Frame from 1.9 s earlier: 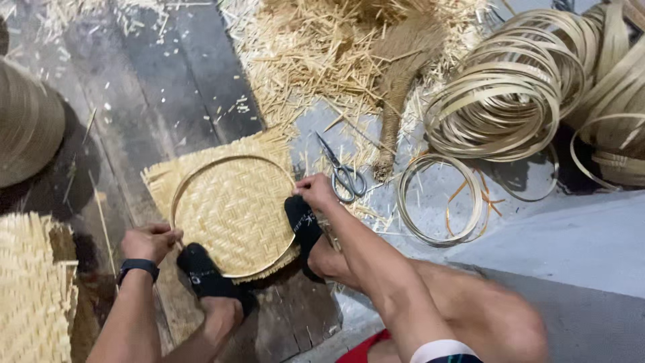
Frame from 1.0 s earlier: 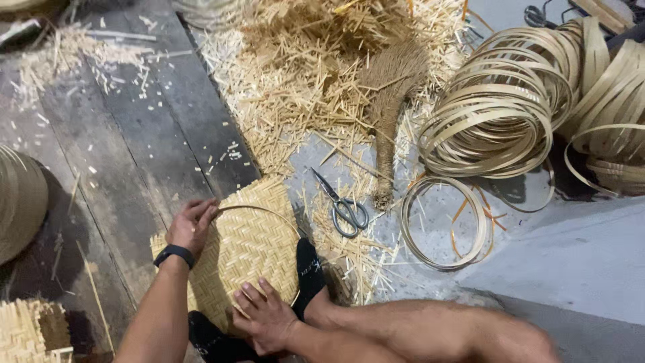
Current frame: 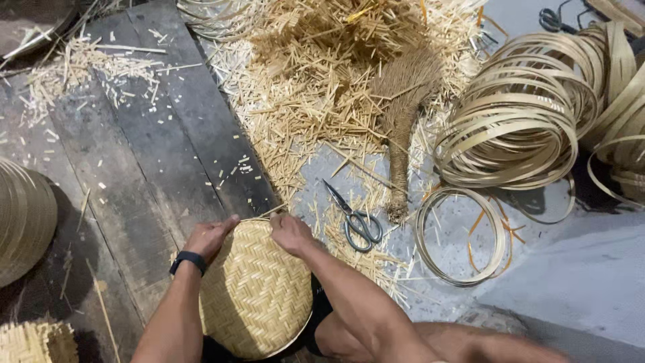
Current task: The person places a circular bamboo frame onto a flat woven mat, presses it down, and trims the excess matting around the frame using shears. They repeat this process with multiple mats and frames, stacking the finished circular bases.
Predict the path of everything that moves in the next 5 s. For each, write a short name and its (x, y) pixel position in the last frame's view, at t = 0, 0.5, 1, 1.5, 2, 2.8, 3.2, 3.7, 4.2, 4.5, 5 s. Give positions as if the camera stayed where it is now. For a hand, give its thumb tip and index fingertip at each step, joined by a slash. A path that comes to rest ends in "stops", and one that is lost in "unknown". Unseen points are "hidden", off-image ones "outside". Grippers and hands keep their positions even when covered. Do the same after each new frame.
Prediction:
woven bamboo mat: (254, 287) (261, 286) (264, 284) (263, 278) (255, 309) (258, 271) (278, 278) (278, 296) (277, 306) (279, 304) (271, 293)
thin bamboo hoop: (254, 288) (260, 287) (261, 285) (260, 281) (256, 324) (257, 275) (277, 281) (277, 300) (277, 309) (279, 306) (271, 296)
round wooden mold: hidden hidden hidden hidden hidden hidden (275, 280) (275, 299) (279, 307) (278, 305) (272, 295)
metal shears: (354, 218) (354, 218) (354, 218) (354, 218) (354, 218) (354, 218) (354, 218) (354, 218) (354, 218) (351, 224) (348, 258)
left hand: (235, 220)/(229, 235) (222, 209)/(222, 214) (187, 256)/(200, 275) (181, 257)/(194, 265) (179, 329)/(167, 327) (166, 299)/(186, 282) (179, 296)/(209, 280) (255, 315)/(226, 296) (259, 309)/(235, 291) (305, 272)/(254, 268) (313, 277)/(273, 257)
right hand: (274, 216)/(280, 230) (247, 212)/(258, 199) (191, 245)/(225, 247) (255, 360)/(234, 337) (287, 320)/(280, 305) (314, 223)/(301, 230) (326, 240)/(323, 241) (266, 286)/(240, 262) (306, 265)/(308, 245) (356, 246)/(368, 227) (352, 272)/(363, 253)

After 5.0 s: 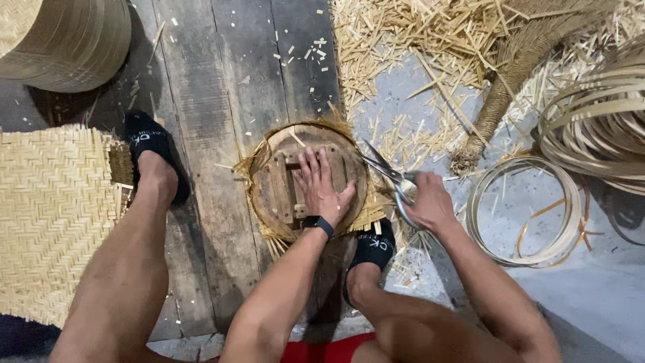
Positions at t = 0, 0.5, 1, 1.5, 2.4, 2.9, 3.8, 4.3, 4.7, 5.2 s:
metal shears: (395, 179) (375, 156) (358, 147) (365, 149) (364, 151) (375, 154) (353, 147) stops
left hand: (352, 183)/(320, 147) (351, 185)/(320, 148) (339, 206)/(330, 159) (325, 222)/(339, 178) (347, 212)/(321, 169) (330, 232)/(326, 185) (341, 178)/(288, 162) (338, 203)/(309, 159) (332, 216)/(322, 167) (319, 230)/(329, 181)
right hand: (394, 194)/(413, 181) (379, 167)/(395, 153) (371, 156)/(390, 149) (383, 160)/(392, 163) (380, 158)/(392, 156) (390, 162)/(401, 163) (369, 159)/(381, 145) (369, 164)/(384, 156) (371, 164)/(381, 150) (369, 159)/(383, 157)

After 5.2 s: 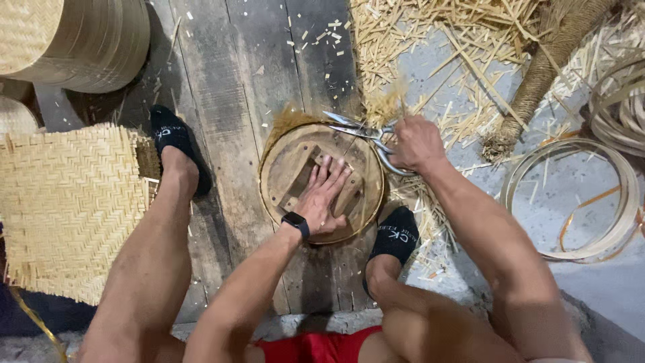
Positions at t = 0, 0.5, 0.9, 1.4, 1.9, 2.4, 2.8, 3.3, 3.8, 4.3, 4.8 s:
woven bamboo mat: (321, 182) (319, 178) (320, 180) (320, 183) (316, 184) (312, 184) (311, 184) (313, 188) (313, 185) (311, 183) (315, 153)
thin bamboo hoop: (321, 182) (319, 178) (320, 180) (320, 183) (316, 184) (312, 184) (311, 184) (313, 188) (313, 185) (311, 183) (315, 153)
round wooden mold: (321, 183) (320, 180) (321, 182) (321, 184) (317, 185) (313, 186) (312, 186) (313, 195) (310, 189) (314, 184) (320, 153)
metal shears: (373, 136) (371, 133) (366, 133) (365, 132) (360, 132) (356, 132) (432, 102) (439, 118) stops
left hand: (339, 220)/(348, 169) (360, 184)/(324, 154) (355, 200)/(334, 164) (344, 221)/(342, 177) (327, 232)/(341, 189) (318, 224)/(336, 202) (329, 194)/(322, 193) (342, 142)/(340, 137) (277, 140)/(272, 143) (258, 165)/(254, 171) (270, 184)/(274, 192)
right hand: (392, 145)/(407, 142) (397, 148)/(403, 132) (384, 143)/(402, 136) (393, 143)/(399, 136) (386, 146)/(396, 134) (380, 143)/(390, 133) (436, 131)/(456, 133) (361, 186)/(369, 191) (364, 202)/(372, 201) (366, 201)/(373, 197) (374, 179)/(379, 173)

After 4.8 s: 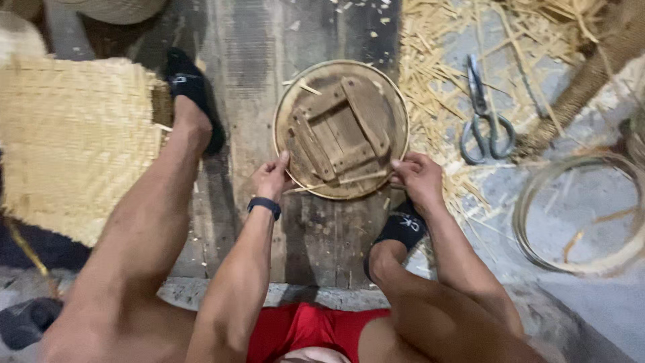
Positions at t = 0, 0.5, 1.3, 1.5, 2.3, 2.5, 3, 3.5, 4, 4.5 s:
woven bamboo mat: (341, 129) (343, 129) (317, 102) (318, 113) outside outside outside hidden hidden hidden
thin bamboo hoop: (341, 129) (343, 129) (317, 102) (318, 113) outside outside outside hidden hidden hidden
round wooden mold: (341, 129) (342, 129) (428, 176) (447, 183) (376, 148) (384, 153) (327, 129) hidden hidden hidden
woven bamboo mat: (71, 141) (71, 141) (71, 141) (71, 141) (71, 141) (75, 149) (29, 137) (294, 103) (326, 131) (321, 129)
left hand: (284, 154)/(286, 163) (321, 188)/(314, 187) (255, 131)/(262, 124) (288, 158)/(297, 158) (165, 118)/(134, 92) (155, 157)/(124, 149) (43, 175)/(53, 184) (263, 207)/(274, 189) (267, 140)/(254, 143) (265, 156)/(261, 155)
right hand: (394, 166)/(399, 160) (392, 170)/(399, 171) (501, 173)/(468, 144) (522, 189)/(492, 159) (421, 131)/(392, 125) (460, 153)/(425, 146) (379, 182)/(369, 190) (445, 148)/(407, 150) (387, 144)/(397, 134) (329, 174)/(328, 140)

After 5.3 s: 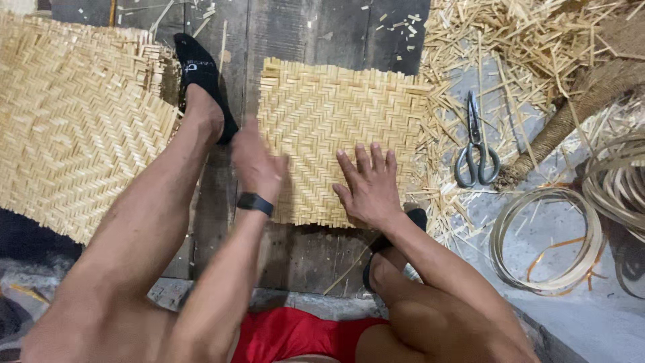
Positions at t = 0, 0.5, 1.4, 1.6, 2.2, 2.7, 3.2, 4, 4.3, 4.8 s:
woven bamboo mat: (341, 144) (338, 147) (324, 157) (320, 159) (319, 157) (332, 160) stops
thin bamboo hoop: hidden hidden hidden (541, 260) (526, 258) (574, 279) outside (390, 322) (377, 177) (395, 179)
small bundle of thin bamboo hoops: (545, 239) (545, 239) (545, 239) (545, 239) (510, 247) (534, 259) (542, 237) stops
left hand: (289, 157)/(273, 134) (318, 192)/(338, 156) (313, 220)/(320, 165) (309, 221)/(314, 164) (309, 213)/(317, 161) (331, 194)/(319, 143) (563, 254)/(497, 243) (328, 178)/(340, 243) (228, 119)/(255, 154) (281, 92)/(285, 128)
right hand: (337, 186)/(340, 152) (333, 123)/(338, 72) (499, 272)/(501, 264) (485, 293)/(500, 283) (554, 299)/(560, 298) outside (517, 308)/(517, 292) (355, 265)/(392, 223) (571, 179)/(537, 145) (549, 153)/(506, 156)

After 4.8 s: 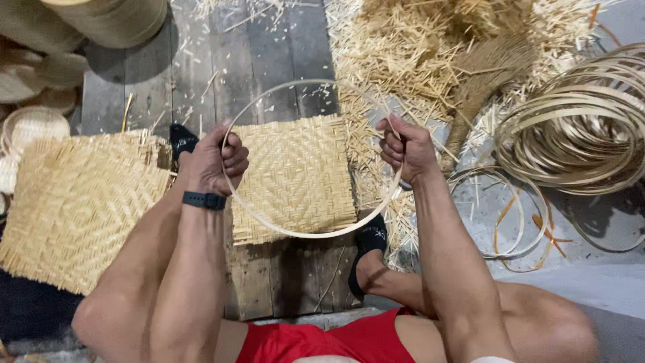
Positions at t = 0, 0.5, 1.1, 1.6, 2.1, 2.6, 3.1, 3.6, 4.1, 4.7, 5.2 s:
thin bamboo hoop: (312, 158) (292, 149) (294, 172) (293, 174) (294, 176) (294, 174) (299, 174) (299, 176) (297, 177) (300, 184) (299, 183)
left hand: (227, 121)/(232, 140) (219, 152)/(227, 149) (245, 184)/(237, 174) (246, 186)/(240, 182) (248, 190)/(244, 185) (249, 187)/(241, 180) (290, 128)/(289, 131) (291, 127)/(291, 131) (290, 132)/(289, 141) (291, 133)/(292, 135) (245, 156)/(245, 163)
right hand: (395, 113)/(377, 126) (355, 146)/(358, 136) (344, 169)/(348, 162) (344, 166)/(348, 165) (342, 167)/(347, 165) (338, 168)/(343, 163) (296, 222)/(281, 194) (280, 219)/(279, 197) (306, 124)/(306, 128) (326, 135)/(332, 143) (255, 145)/(272, 150)

